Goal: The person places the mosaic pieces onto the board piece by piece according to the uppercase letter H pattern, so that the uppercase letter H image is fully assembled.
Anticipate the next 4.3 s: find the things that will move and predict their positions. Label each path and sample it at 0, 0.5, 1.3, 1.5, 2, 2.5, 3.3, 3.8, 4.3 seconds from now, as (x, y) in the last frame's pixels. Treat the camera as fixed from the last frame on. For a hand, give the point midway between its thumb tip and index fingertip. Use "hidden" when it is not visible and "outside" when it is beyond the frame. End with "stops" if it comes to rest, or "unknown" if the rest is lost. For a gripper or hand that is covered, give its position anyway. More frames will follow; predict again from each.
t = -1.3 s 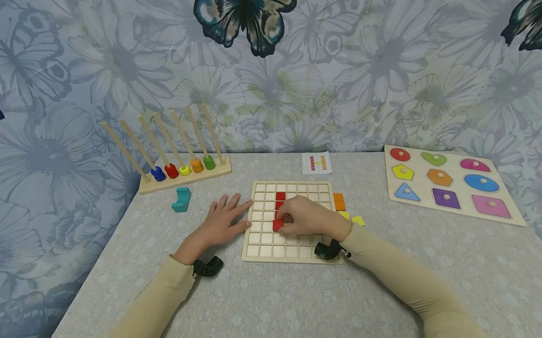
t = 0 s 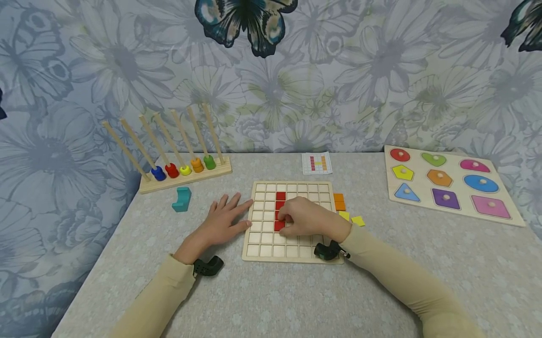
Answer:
right hand: (273, 227) (274, 227) (325, 230) (336, 235) (353, 248) (355, 253) (355, 254) (356, 254) (351, 246)

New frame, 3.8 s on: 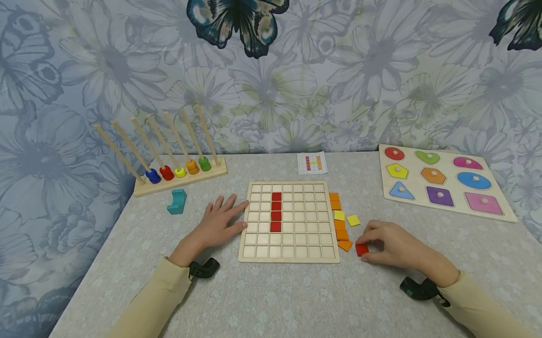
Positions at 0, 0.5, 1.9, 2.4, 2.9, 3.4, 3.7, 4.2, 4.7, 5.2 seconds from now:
red square tile: (362, 249) (358, 242) (283, 226) (277, 229) (276, 232) (276, 235) stops
right hand: (351, 253) (347, 245) (274, 229) (269, 233) (268, 236) (267, 238) (268, 238) (268, 239) (274, 229) (312, 213)

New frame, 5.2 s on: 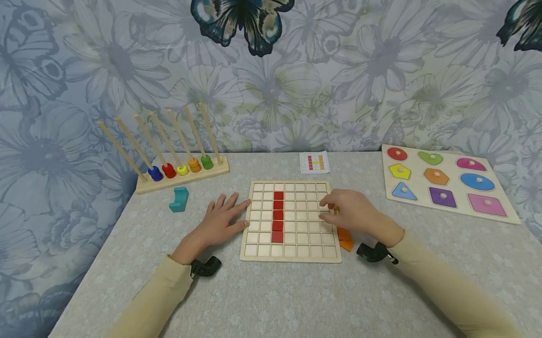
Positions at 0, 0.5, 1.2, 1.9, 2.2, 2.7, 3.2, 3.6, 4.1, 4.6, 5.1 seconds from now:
yellow square tile: (355, 220) (355, 220) (357, 221) (356, 220) (356, 220) (357, 219) (355, 212) (337, 205) (316, 201) (301, 202) (294, 206)
right hand: (314, 212) (344, 222) (347, 224) (347, 223) (347, 223) (348, 223) (346, 215) (329, 209) (307, 204) (293, 205) (286, 209)

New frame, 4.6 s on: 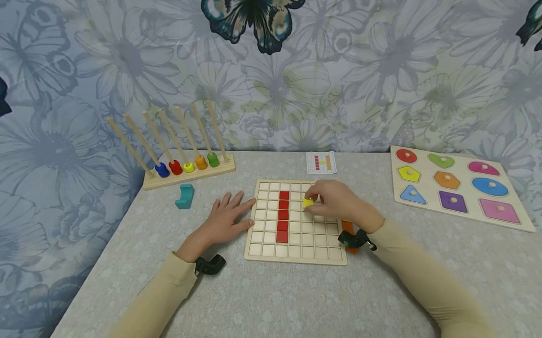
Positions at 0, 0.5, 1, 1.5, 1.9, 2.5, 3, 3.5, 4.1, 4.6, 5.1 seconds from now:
yellow square tile: (307, 203) (300, 206) (297, 210) (296, 211) stops
right hand: (299, 206) (292, 209) (288, 213) (288, 214) (287, 215) (287, 216) (287, 215) (308, 210) (339, 217) (342, 218) (343, 220)

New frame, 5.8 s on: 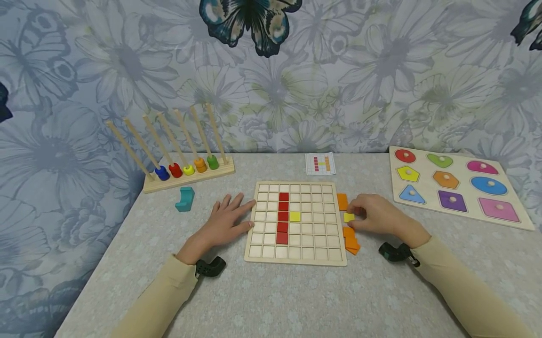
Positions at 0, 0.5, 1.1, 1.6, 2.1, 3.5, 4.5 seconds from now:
yellow square tile: (349, 217) (349, 215) (349, 212) (332, 208) (317, 207) (306, 212) (306, 215)
right hand: (342, 220) (342, 219) (341, 217) (326, 212) (311, 210) (299, 214) (299, 217)

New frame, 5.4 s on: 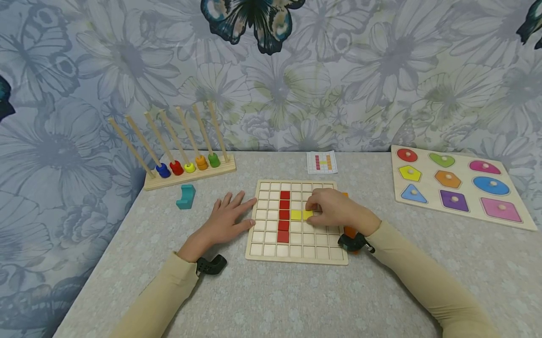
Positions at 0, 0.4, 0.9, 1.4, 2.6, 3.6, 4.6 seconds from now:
orange square tile: (351, 240) (351, 240) (351, 240) (351, 240) (352, 241) (357, 235) (347, 207)
right hand: (301, 217) (301, 217) (305, 213) (331, 221) (343, 243) (349, 236) (340, 210)

